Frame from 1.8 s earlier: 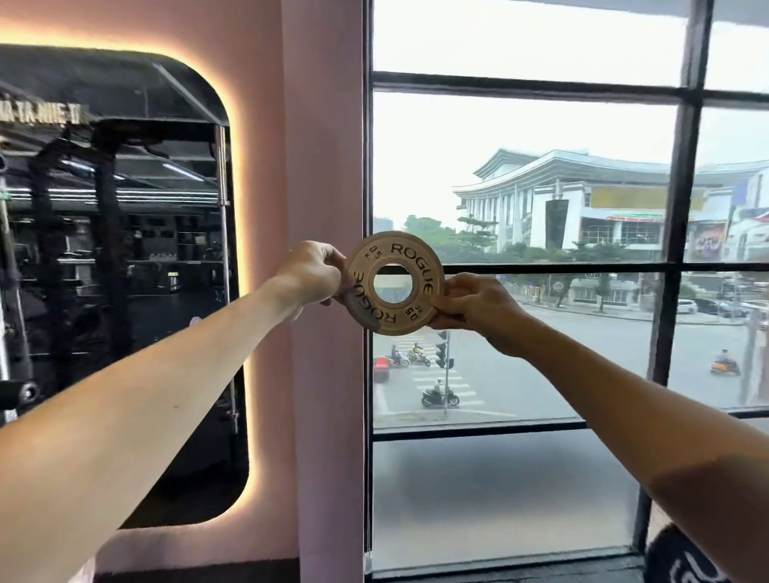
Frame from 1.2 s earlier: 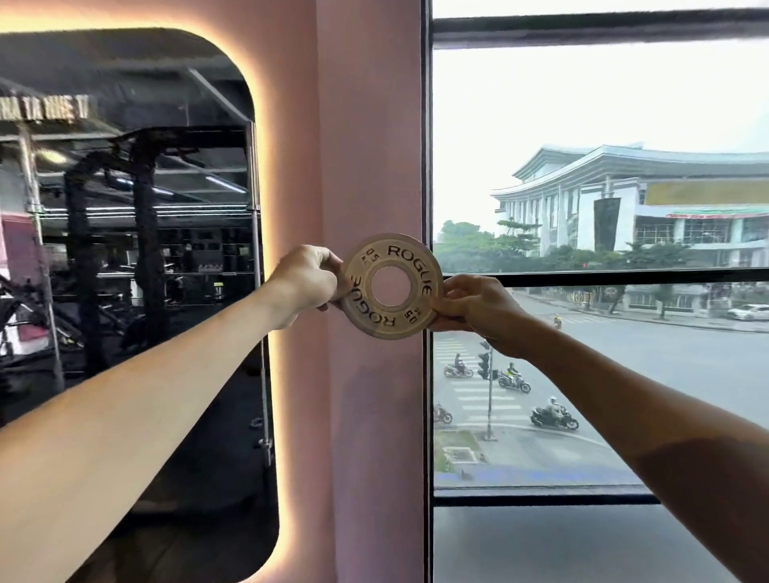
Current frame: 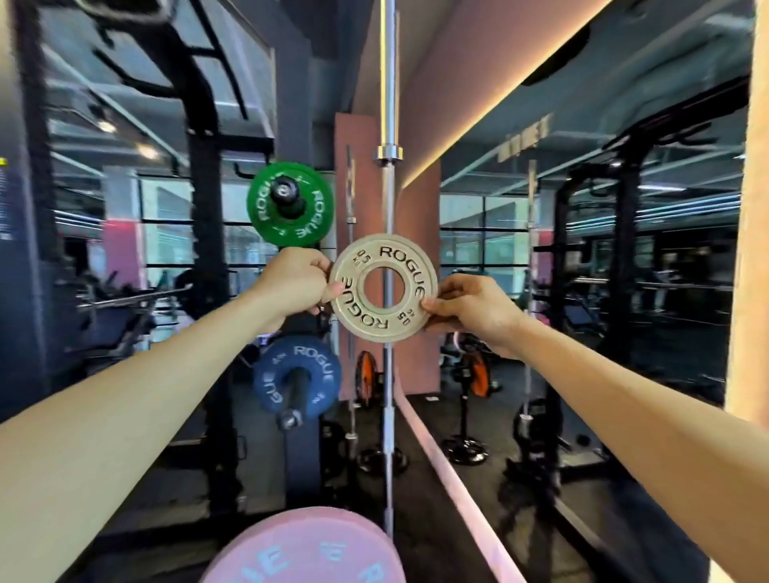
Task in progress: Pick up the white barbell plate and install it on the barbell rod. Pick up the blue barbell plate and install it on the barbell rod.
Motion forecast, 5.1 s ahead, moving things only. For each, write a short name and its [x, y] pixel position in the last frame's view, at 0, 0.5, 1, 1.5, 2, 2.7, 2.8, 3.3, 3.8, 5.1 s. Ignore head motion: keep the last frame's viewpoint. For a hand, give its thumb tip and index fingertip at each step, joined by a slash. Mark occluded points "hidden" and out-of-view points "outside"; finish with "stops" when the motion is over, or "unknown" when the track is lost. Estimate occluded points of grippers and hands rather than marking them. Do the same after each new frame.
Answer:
small white Rogue plate: [383, 287] [276, 225] [281, 185] [285, 200] [287, 204] [288, 205] [288, 205] [288, 205] hidden hidden
left hand: [338, 290]/[334, 286] [228, 224]/[229, 220] [244, 183]/[244, 180] [255, 198]/[256, 195] [257, 201]/[260, 199] [223, 313]/[210, 293] [192, 321]/[176, 297] outside unknown
right hand: [427, 305]/[429, 304] [324, 243]/[326, 239] [324, 204]/[331, 205] [320, 214]/[322, 214] [318, 218]/[316, 220] [288, 314]/[293, 303] [263, 323]/[268, 307] outside unknown

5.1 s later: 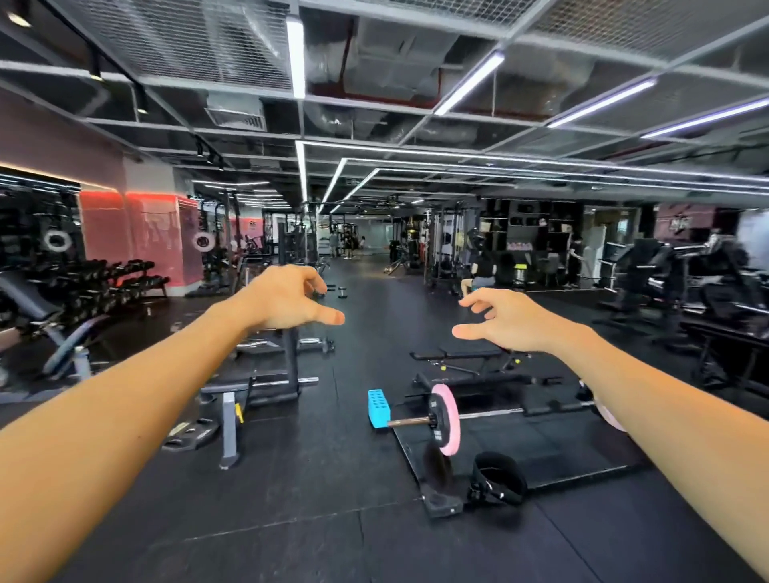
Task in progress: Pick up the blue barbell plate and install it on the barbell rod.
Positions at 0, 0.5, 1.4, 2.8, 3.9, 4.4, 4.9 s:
left hand: [349, 316]/[333, 294] [428, 281]/[423, 269] [607, 284]/[611, 278] outside outside outside outside
right hand: [452, 327]/[457, 304] [493, 298]/[505, 287] [671, 303]/[697, 296] outside outside outside outside

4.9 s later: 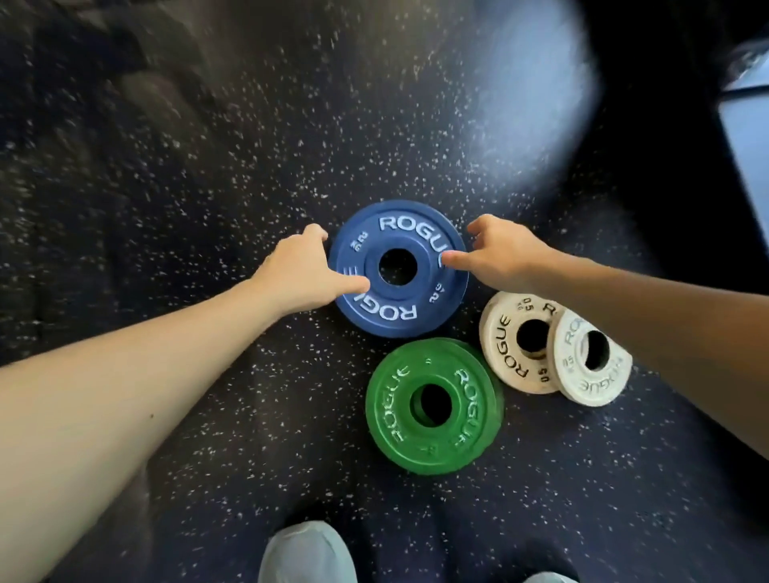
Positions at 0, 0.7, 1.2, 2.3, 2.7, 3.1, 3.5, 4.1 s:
blue Rogue plate: [398, 267] [398, 269] [390, 59] hidden hidden hidden hidden hidden
left hand: [373, 283]/[322, 233] [389, 265]/[331, 232] [374, 57]/outside unknown
right hand: [438, 254]/[468, 235] [405, 259]/[459, 229] [414, 53]/outside unknown

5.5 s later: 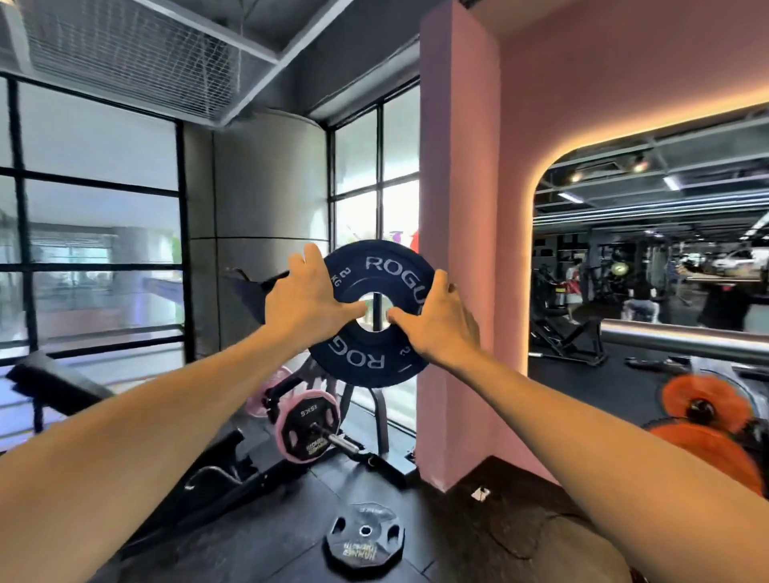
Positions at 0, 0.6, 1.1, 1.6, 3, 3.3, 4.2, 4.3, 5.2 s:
blue Rogue plate: [376, 313] [420, 294] [461, 283] [496, 277] [638, 297] [677, 302] outside outside outside
left hand: [368, 302]/[322, 271] [416, 287]/[395, 271] [454, 279]/[439, 269] [490, 274]/[478, 265] [638, 296]/[652, 282] [681, 300]/[689, 287] outside outside outside
right hand: [387, 307]/[426, 282] [424, 289]/[447, 277] [461, 280]/[480, 269] [494, 275]/[512, 264] [636, 296]/[655, 287] [680, 297]/[698, 290] outside outside outside

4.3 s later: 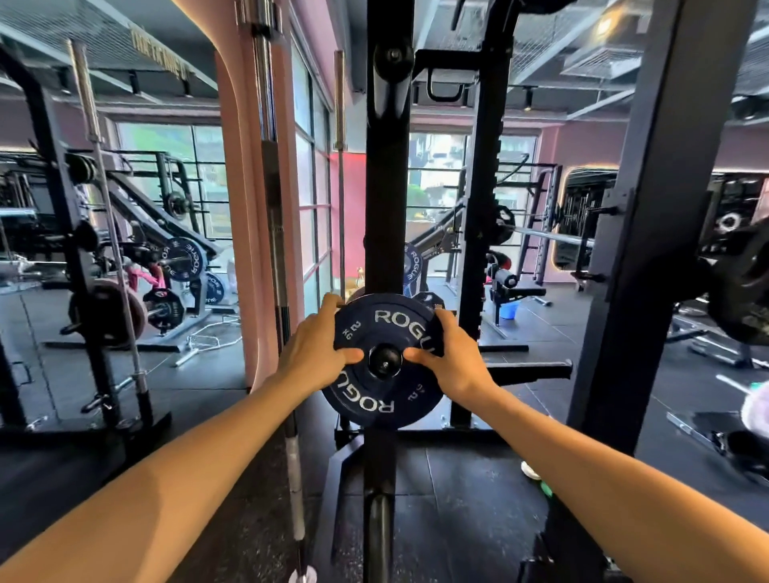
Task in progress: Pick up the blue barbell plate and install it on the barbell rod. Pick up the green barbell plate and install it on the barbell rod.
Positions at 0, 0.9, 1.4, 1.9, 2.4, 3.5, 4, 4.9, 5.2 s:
blue Rogue plate: [384, 361] [384, 317] [384, 313] [383, 315] [383, 315] hidden hidden hidden hidden
left hand: [365, 354]/[345, 310] [366, 313]/[358, 279] [365, 310]/[358, 272] [416, 313]/[402, 287] [649, 381]/[627, 329] unknown
right hand: [406, 353]/[426, 314] [400, 312]/[414, 293] [400, 311]/[416, 291] [416, 311]/[435, 286] [688, 390]/[712, 349] unknown

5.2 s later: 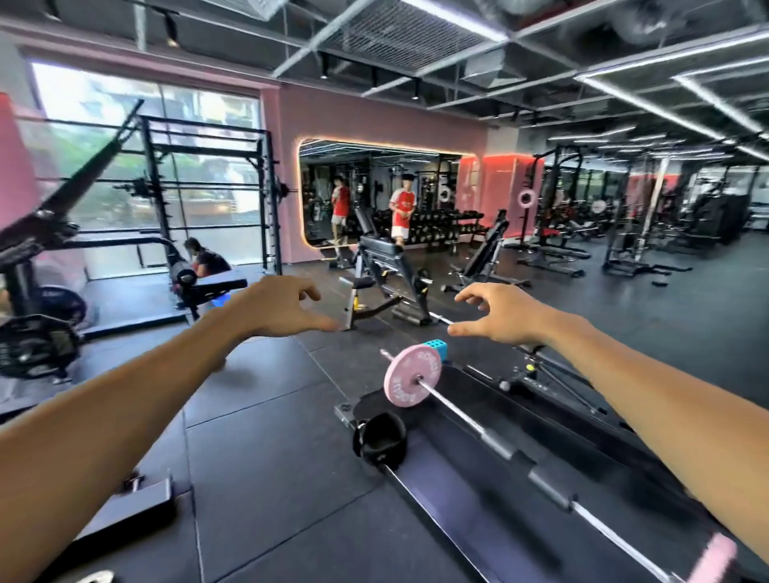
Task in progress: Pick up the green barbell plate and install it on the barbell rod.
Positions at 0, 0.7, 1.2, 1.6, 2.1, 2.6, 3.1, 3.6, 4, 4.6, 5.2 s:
left hand: [340, 323]/[324, 299] [256, 260]/[236, 254] [164, 253]/[137, 248] [91, 258]/[56, 255] outside outside outside outside outside outside outside
right hand: [445, 332]/[452, 301] [314, 259]/[312, 246] [216, 248]/[210, 238] [135, 250]/[122, 242] [24, 275]/outside outside outside outside outside outside outside

